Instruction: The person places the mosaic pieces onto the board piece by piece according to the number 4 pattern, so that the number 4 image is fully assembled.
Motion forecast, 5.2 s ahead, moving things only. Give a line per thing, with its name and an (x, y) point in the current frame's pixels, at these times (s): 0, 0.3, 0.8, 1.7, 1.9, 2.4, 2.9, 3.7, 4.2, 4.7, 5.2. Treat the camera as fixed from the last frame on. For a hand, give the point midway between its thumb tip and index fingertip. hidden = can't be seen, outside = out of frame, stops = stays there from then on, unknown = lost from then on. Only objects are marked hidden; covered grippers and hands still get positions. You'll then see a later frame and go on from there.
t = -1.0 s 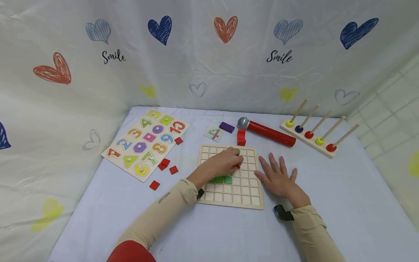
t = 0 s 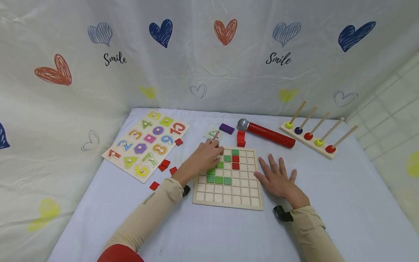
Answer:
red square mosaic tile: (179, 142) (179, 142) (184, 144) (194, 147) (201, 150) (224, 162) (238, 174) stops
left hand: (227, 158) (212, 151) (188, 142) (201, 151) (210, 153) (232, 166) (245, 176) (245, 174) (232, 169) (195, 171) (183, 172)

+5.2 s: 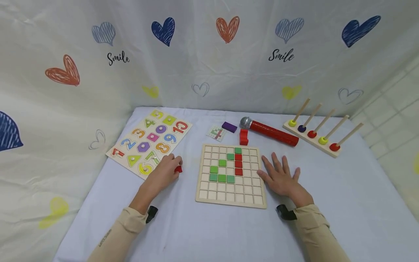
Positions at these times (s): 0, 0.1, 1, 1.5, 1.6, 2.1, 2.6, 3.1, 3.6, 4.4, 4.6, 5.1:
red square mosaic tile: (178, 169) (180, 169) (225, 174) (240, 180) stops
red square mosaic tile: (169, 161) (169, 161) (169, 161) (169, 161) (169, 161) (169, 161) (169, 161) hidden hidden (202, 174) (212, 176) (235, 184)
left hand: (186, 171) (188, 170) (232, 178) (245, 182) (246, 183) (240, 182) (221, 173) (184, 166) (178, 161) (211, 177) (221, 179) (244, 187)

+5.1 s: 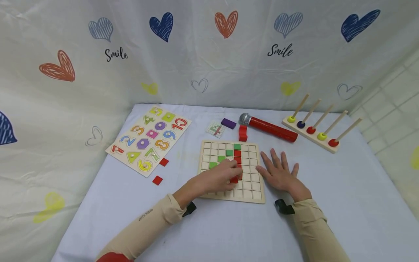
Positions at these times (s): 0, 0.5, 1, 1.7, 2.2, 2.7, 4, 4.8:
red square mosaic tile: (157, 180) (157, 180) (157, 180) hidden hidden (175, 180) (241, 193) (239, 193)
left hand: (243, 183) (248, 186) (240, 184) (189, 178) (168, 179) (184, 181) (249, 193) (247, 194)

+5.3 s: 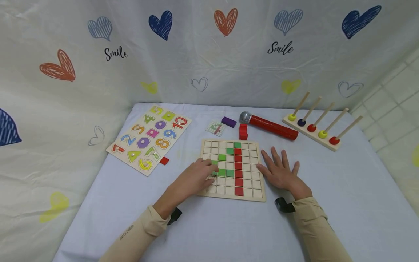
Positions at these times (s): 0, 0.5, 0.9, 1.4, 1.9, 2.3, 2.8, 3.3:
red square mosaic tile: (164, 161) (166, 161) (167, 162) (176, 163) (202, 163) (226, 169) (246, 177) (248, 176)
left hand: (222, 178) (185, 165) (175, 162) (185, 166) (210, 167) (233, 172) (253, 178) (256, 178)

